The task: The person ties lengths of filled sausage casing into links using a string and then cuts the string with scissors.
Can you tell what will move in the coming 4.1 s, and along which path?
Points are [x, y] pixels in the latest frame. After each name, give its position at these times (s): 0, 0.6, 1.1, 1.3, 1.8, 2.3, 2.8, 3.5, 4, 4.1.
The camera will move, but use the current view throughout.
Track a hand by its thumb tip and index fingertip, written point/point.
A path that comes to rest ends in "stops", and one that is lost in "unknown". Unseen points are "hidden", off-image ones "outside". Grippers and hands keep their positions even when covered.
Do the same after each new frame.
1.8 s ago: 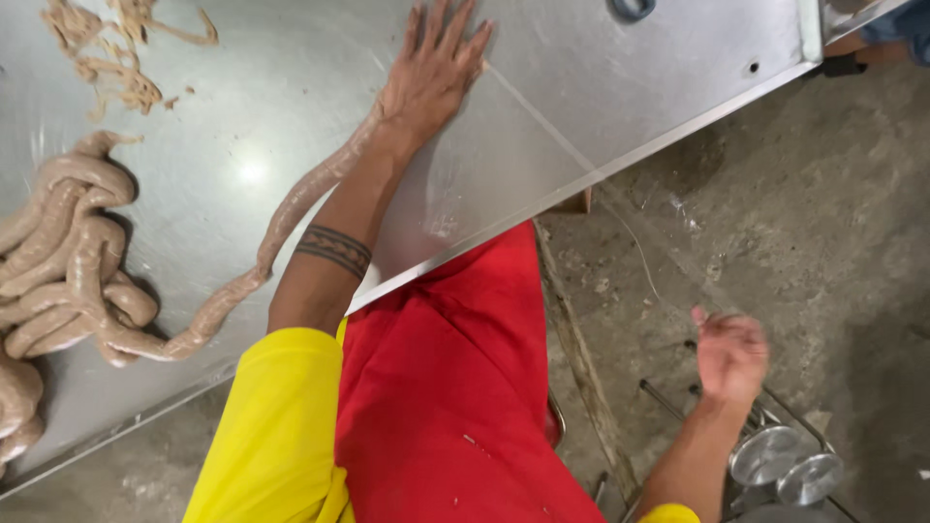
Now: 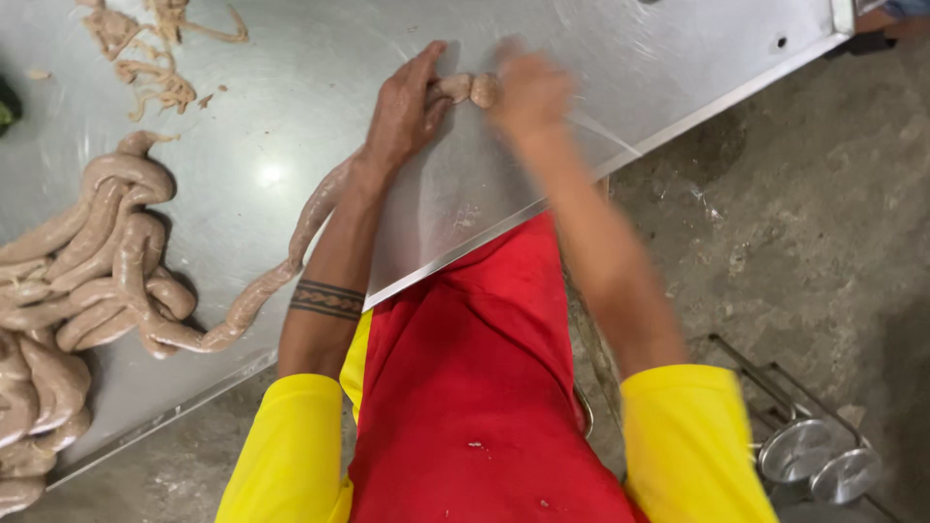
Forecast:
long filled sausage casing: [320, 203] [319, 191] [321, 214] [323, 215] [307, 234] [318, 235] [327, 225] [350, 188] [352, 212] [349, 209]
thin white string: [599, 134] [545, 197] [542, 101] [449, 175] [538, 216] [527, 134] [538, 229] [533, 158] [548, 224] [558, 203]
left hand: [440, 94]/[446, 44] [450, 97]/[469, 88] [431, 112]/[424, 55] [420, 97]/[408, 76] [418, 122]/[437, 111] [410, 138]/[379, 75] [414, 114]/[413, 94] [307, 220]/[297, 233] [453, 98]/[473, 70] [450, 95]/[474, 69]
right hand: [500, 109]/[516, 63] [675, 363]/[673, 353] [580, 90]/[611, 43] [476, 256]/[479, 194] [639, 352]/[629, 343] [574, 110]/[609, 85] [658, 376]/[646, 372] [445, 98]/[439, 65] [605, 310]/[601, 286] [657, 335]/[654, 318]

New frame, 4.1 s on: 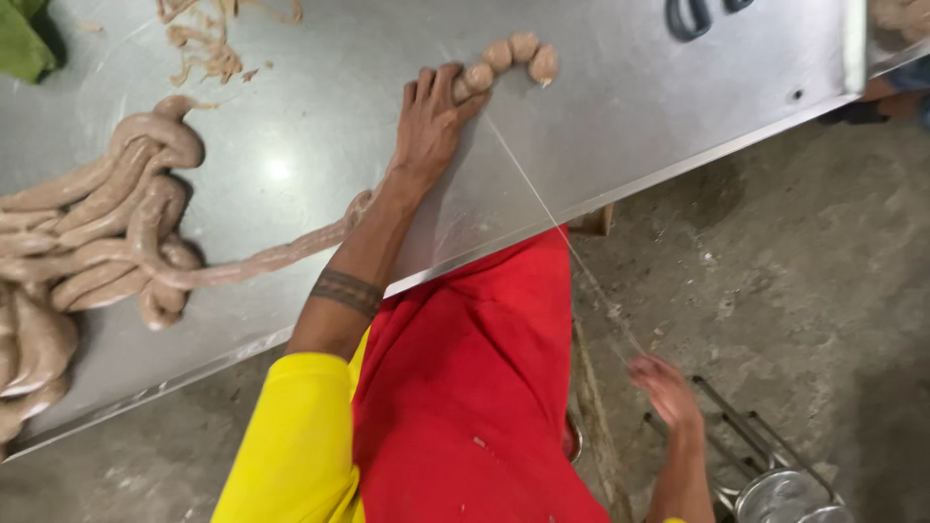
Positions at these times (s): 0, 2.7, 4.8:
thin white string: [555, 224] [534, 164] [551, 137]
left hand: [463, 110]/[488, 89] [459, 169]/[437, 111] [450, 125]/[414, 82]
right hand: [644, 358]/[641, 342] [588, 123]/[605, 104] [618, 96]/[651, 59]

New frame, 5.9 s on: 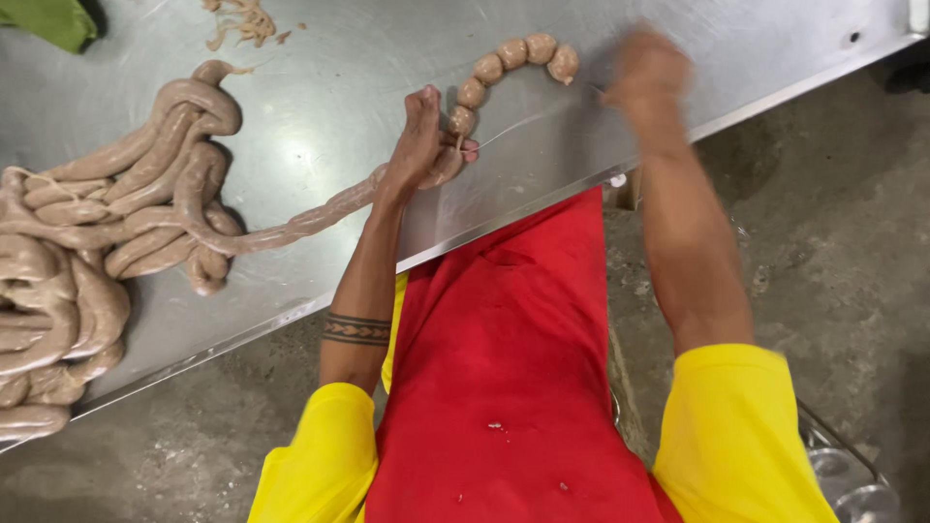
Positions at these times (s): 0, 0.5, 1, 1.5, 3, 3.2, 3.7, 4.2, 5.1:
long filled sausage casing: [363, 192] [367, 183] [378, 177] [372, 179] [387, 131] [389, 141] [379, 147] [362, 183] [328, 196]
thin white string: [530, 119] [564, 196] [578, 179] [584, 186] [560, 161] [547, 145] [581, 194] [577, 102] [608, 213]
left hand: [438, 96]/[437, 97] [480, 130]/[460, 101] [483, 135]/[480, 111] [480, 139]/[520, 131] [483, 89]/[510, 77] [484, 99]/[505, 81] [477, 74]/[498, 55] [470, 95]/[446, 19] [470, 123]/[477, 116]
right hand: [605, 94]/[631, 58] [637, 292]/[633, 254] [511, 124]/[512, 115] [677, 271]/[667, 249] [681, 199]/[687, 198] [565, 2]/outside [696, 319]/[686, 316] [655, 88]/[693, 55] [770, 330]/[763, 313]

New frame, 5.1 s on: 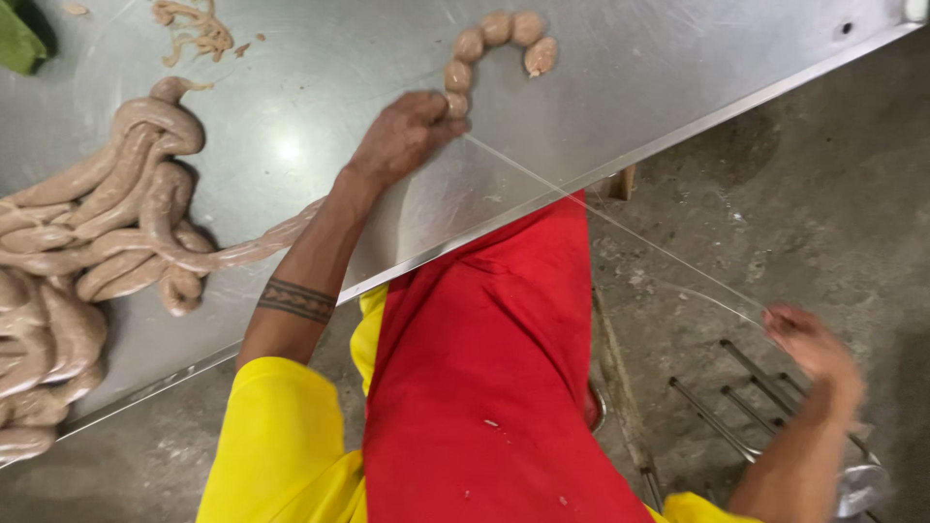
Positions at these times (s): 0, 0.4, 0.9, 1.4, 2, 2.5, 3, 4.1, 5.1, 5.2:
long filled sausage casing: [308, 218] [329, 207] [337, 205] [335, 213] [309, 211] [338, 203] [337, 206] [350, 165] [328, 215] [320, 178]
thin white string: [596, 212] [531, 158] [564, 172] [550, 118] [538, 230] [558, 217] [478, 157] [547, 211] [457, 118] [505, 88]
left hand: [449, 136]/[456, 128] [437, 132]/[434, 83] [437, 118]/[453, 106] [418, 100]/[387, 61] [437, 110]/[417, 58] [448, 113]/[435, 79] [414, 104]/[406, 107] [450, 75]/[457, 105] [173, 330]/[165, 338] [169, 317]/[167, 324]
right hand: [759, 325]/[752, 308] [635, 154]/[649, 131] [662, 284]/[660, 275] [627, 72]/[670, 21] [683, 360]/[670, 349] [695, 307]/[716, 282] [480, 98]/[484, 98] [670, 344]/[660, 335] [497, 59]/[489, 10] [542, 13]/outside

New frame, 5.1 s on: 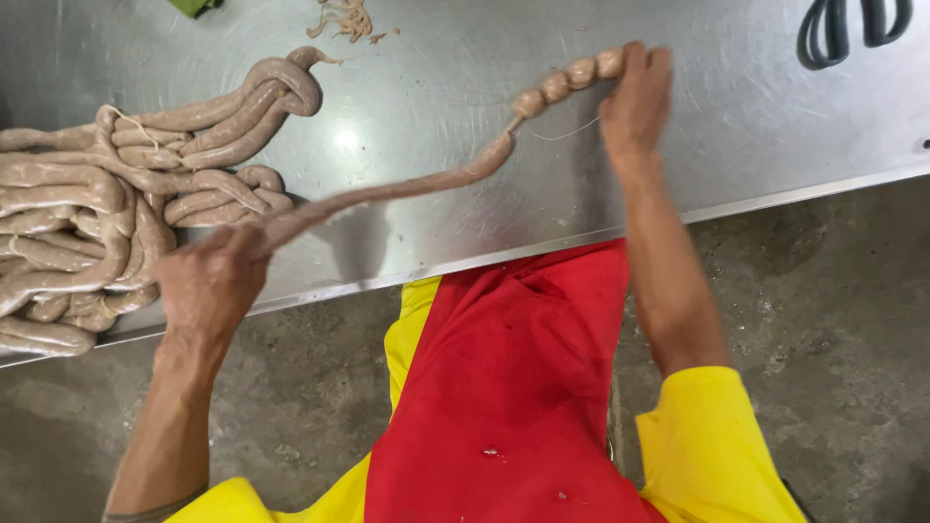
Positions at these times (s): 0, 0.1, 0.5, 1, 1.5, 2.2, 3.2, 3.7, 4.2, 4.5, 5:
long filled sausage casing: [436, 182] [441, 147] [474, 108] [460, 108] [454, 104] [459, 97] [450, 122] [549, 81] [528, 68] [547, 69] [520, 94]
thin white string: [567, 134] [618, 119] [608, 118] [608, 118] [608, 118] [655, 232] [619, 243] [684, 187] [549, 194] [613, 260] [642, 140]
dark-handled scissors: [852, 26] [852, 26] [854, 13] [876, 28] stops
left hand: [268, 242]/[258, 248] [269, 229]/[264, 236] [406, 201]/[393, 176] [398, 189]/[370, 163] [410, 205]/[392, 180] [574, 67]/[599, 61] [564, 73]/[574, 51] [534, 96]/[567, 44] [527, 71]/[523, 60] [546, 90]/[554, 76] [519, 108]/[509, 37]
right hand: [620, 92]/[630, 49] [672, 64]/[672, 29] [799, 79]/[825, 48] [382, 190]/[371, 169] [618, 87]/[639, 66] [752, 406]/[751, 389] [703, 429]/[690, 410] [851, 278]/[863, 263] [572, 268]/[577, 226] [719, 447]/[719, 428] [784, 89]/[801, 69]

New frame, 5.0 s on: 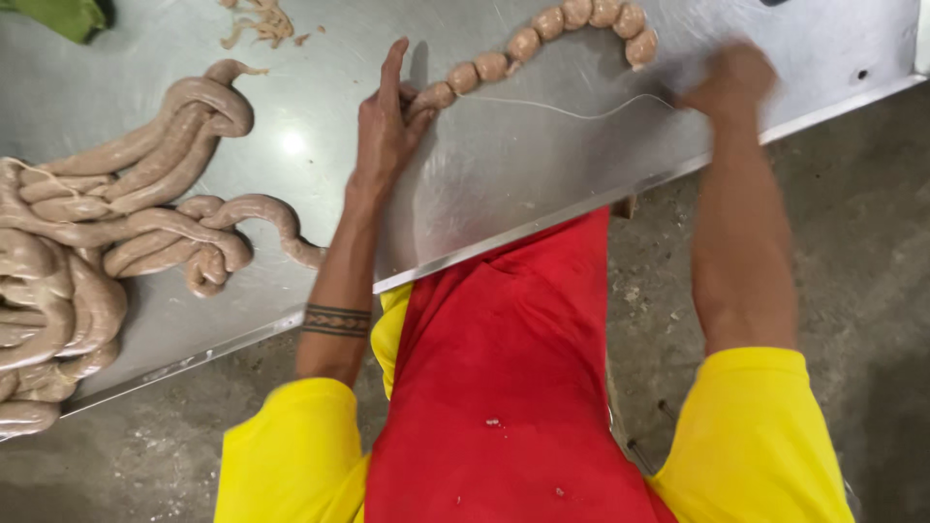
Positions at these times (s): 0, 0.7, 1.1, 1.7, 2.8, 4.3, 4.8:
long filled sausage casing: [430, 99] [409, 95] [397, 125] [388, 102] [416, 60] [396, 94] [370, 92]
thin white string: [574, 115] [534, 250] [560, 147] [518, 213] [534, 226] [549, 115] [503, 211]
left hand: [434, 113]/[403, 43] [418, 113]/[425, 104] [401, 139]/[366, 78] [390, 110]/[379, 100] [412, 99]/[404, 68] [396, 117]/[355, 51] [368, 109]/[355, 96]
right hand: [701, 45]/[714, 22] [678, 404]/[671, 399] [776, 109]/[791, 84] [615, 309]/[614, 287] [599, 55]/[641, 5] [740, 99]/[759, 76] [606, 299]/[595, 273]

